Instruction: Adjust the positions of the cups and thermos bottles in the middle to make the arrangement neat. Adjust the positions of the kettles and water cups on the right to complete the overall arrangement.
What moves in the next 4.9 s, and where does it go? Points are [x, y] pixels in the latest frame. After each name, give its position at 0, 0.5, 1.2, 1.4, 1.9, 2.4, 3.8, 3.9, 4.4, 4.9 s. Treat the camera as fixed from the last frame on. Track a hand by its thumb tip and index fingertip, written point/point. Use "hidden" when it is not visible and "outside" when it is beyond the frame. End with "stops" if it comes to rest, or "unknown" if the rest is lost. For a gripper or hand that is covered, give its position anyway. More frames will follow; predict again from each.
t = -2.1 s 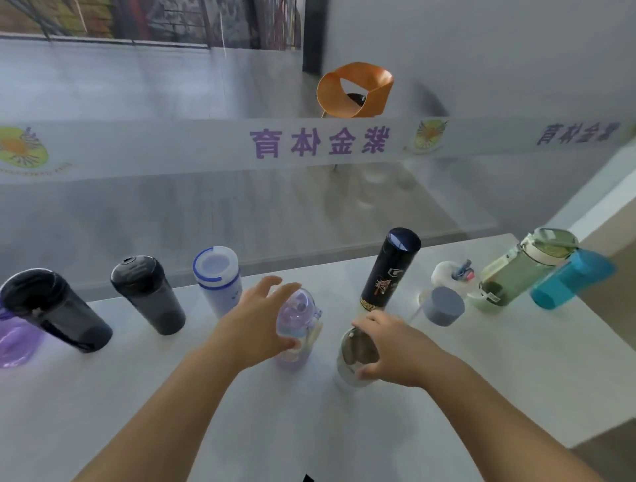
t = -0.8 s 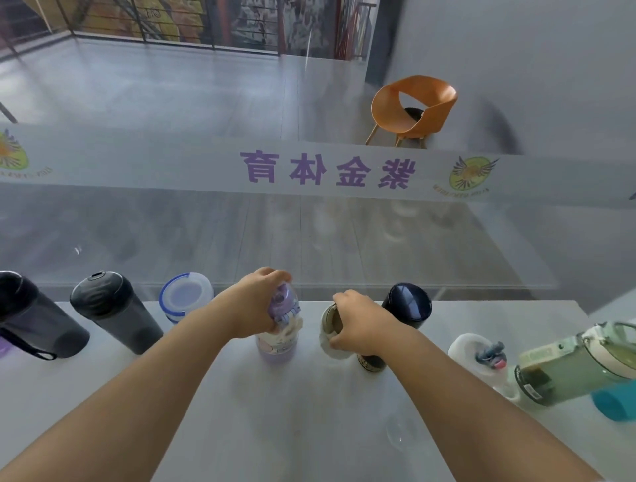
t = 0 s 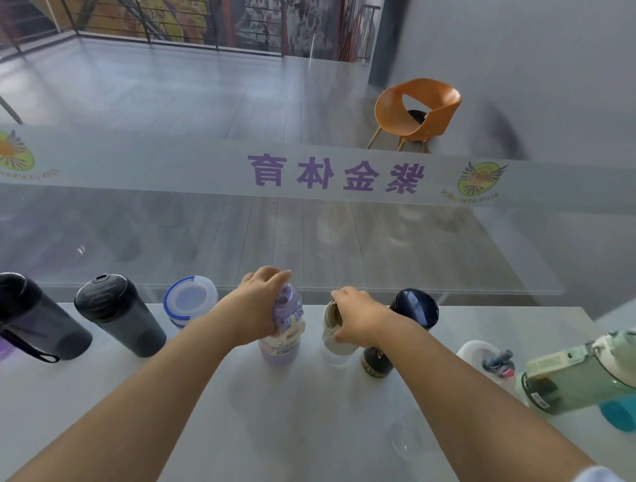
glass cup with beige sleeve and lid: [336, 333] [361, 334] stops
tall black thermos: [407, 320] [407, 320] [407, 320] [407, 320] [408, 338] [407, 329] [423, 324] [421, 317] stops
small white cup with handle: [487, 366] [487, 366] [487, 366] [487, 366] [480, 377] [468, 360] [478, 334] stops
left hand: [284, 331]/[291, 269] [282, 319]/[280, 292] [371, 387]/[362, 361] [412, 360]/[403, 333] [454, 340]/[432, 282] [447, 323]/[430, 274] [472, 307]/[451, 264] [477, 307]/[456, 269] [593, 389]/[558, 351] outside
right hand: [331, 336]/[333, 302] [338, 295]/[338, 261] [511, 388]/[508, 360] [533, 379]/[529, 350] [493, 388]/[477, 331] [478, 372]/[460, 329] [494, 312]/[490, 286] [504, 311]/[497, 282] outside outside

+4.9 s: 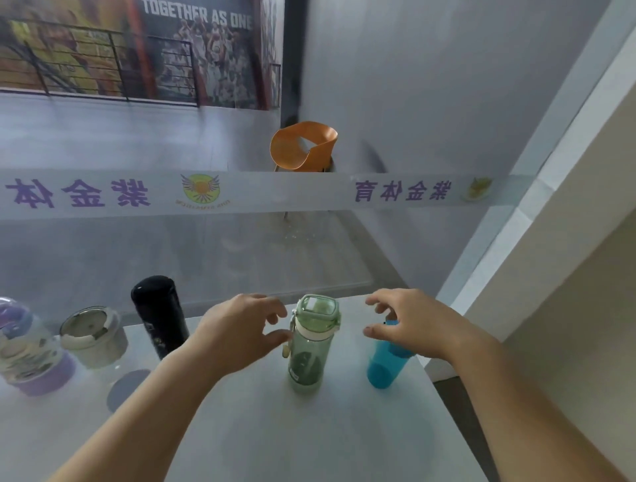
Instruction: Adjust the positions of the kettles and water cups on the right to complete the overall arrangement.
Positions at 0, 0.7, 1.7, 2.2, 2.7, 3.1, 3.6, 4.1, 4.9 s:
green bottle with strap: [312, 341] [317, 337] [304, 308] stops
teal plastic bottle: [389, 361] [390, 349] [355, 311] stops
clear bottle with grey lid: [132, 393] [132, 393] [132, 393] [132, 393] [132, 393] [132, 393] [133, 423] [285, 387] [398, 307]
left hand: [295, 331]/[287, 312] [340, 322]/[326, 285] [328, 294]/[317, 261] [320, 281]/[311, 257] [186, 343]/[185, 325] [8, 459]/[10, 435] outside [163, 423]/[164, 405] [319, 364]/[311, 353]
right hand: [358, 329]/[360, 297] [390, 345]/[381, 313] [352, 301]/[349, 277] [362, 280]/[361, 261] [315, 351]/[309, 323] [160, 403]/[169, 359] [111, 424]/[117, 377] [272, 382]/[287, 353] [398, 296]/[399, 274]

